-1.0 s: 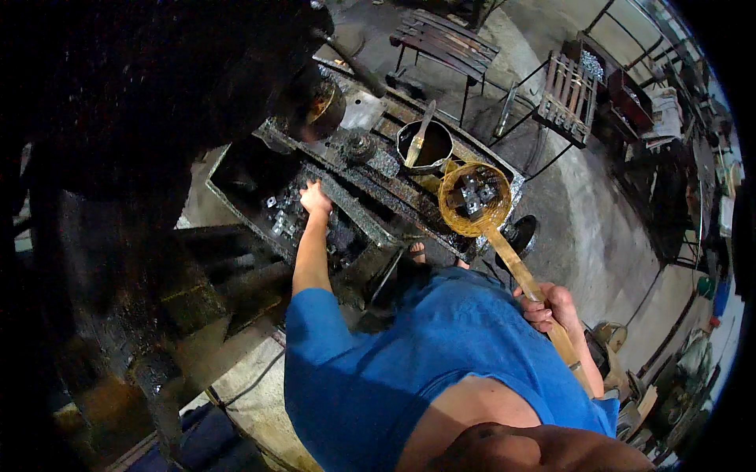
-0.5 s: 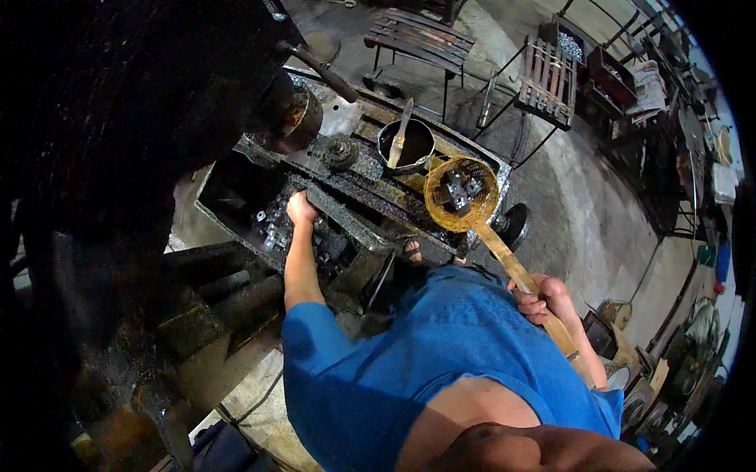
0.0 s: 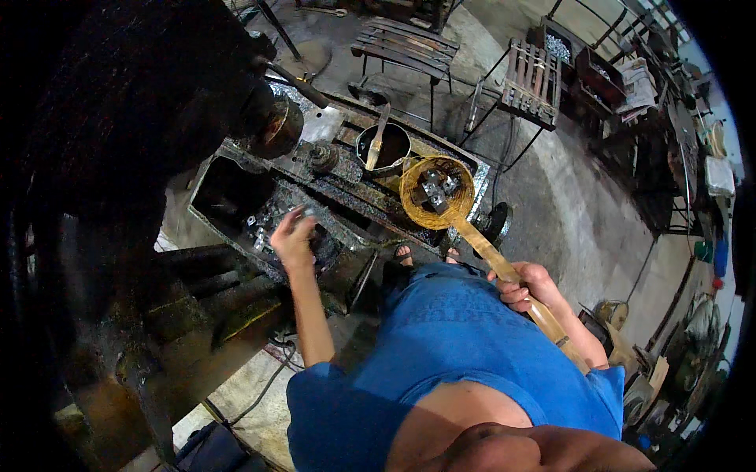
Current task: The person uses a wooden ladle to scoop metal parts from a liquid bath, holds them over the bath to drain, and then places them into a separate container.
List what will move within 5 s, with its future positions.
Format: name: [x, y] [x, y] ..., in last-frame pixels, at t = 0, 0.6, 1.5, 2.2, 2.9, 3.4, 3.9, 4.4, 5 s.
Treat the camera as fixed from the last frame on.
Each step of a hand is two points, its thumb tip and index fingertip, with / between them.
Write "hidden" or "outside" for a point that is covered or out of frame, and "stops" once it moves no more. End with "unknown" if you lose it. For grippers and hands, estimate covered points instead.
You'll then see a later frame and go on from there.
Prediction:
handful of small metal parts: [302, 217] [395, 197] hidden hidden hidden hidden hidden hidden hidden
handful of small metal parts: hidden hidden [296, 219] [275, 236] [419, 201] hidden hidden hidden hidden
left hand: [311, 219]/[305, 208] [400, 199]/[393, 182] [316, 230]/[319, 221] [286, 233]/[274, 229] [413, 214]/[413, 173] [300, 234]/[296, 215] [299, 229]/[299, 212] [299, 239]/[298, 220] [300, 225]/[300, 206]
right hand: [516, 279]/[494, 276] [522, 272]/[498, 273] [520, 272]/[494, 277] [522, 271]/[499, 272] [520, 270]/[497, 271] [525, 262]/[501, 270] [522, 275]/[496, 278] [519, 272]/[494, 277] [516, 278]/[491, 279]

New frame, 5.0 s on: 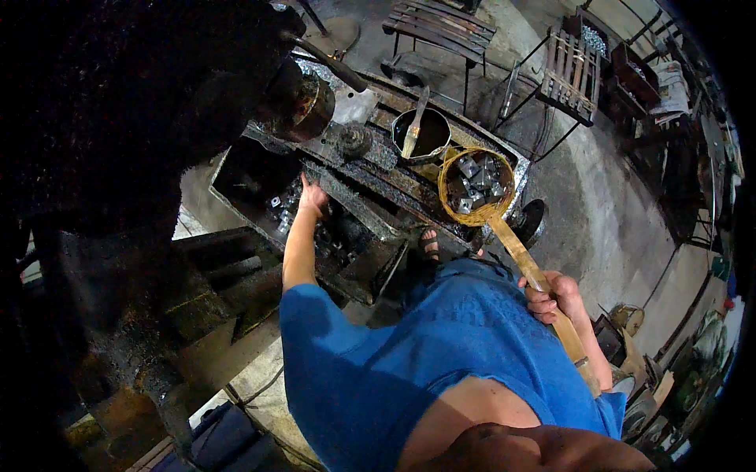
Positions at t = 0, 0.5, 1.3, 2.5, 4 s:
left hand: [327, 203]/[329, 183] [328, 203]/[316, 185] [286, 207]/[296, 188] [396, 187]/[385, 171] [398, 213]/[391, 195]
right hand: [549, 286]/[524, 284] [549, 280]/[525, 283] [554, 278]/[530, 276] [559, 271]/[531, 272] [556, 277]/[527, 276]

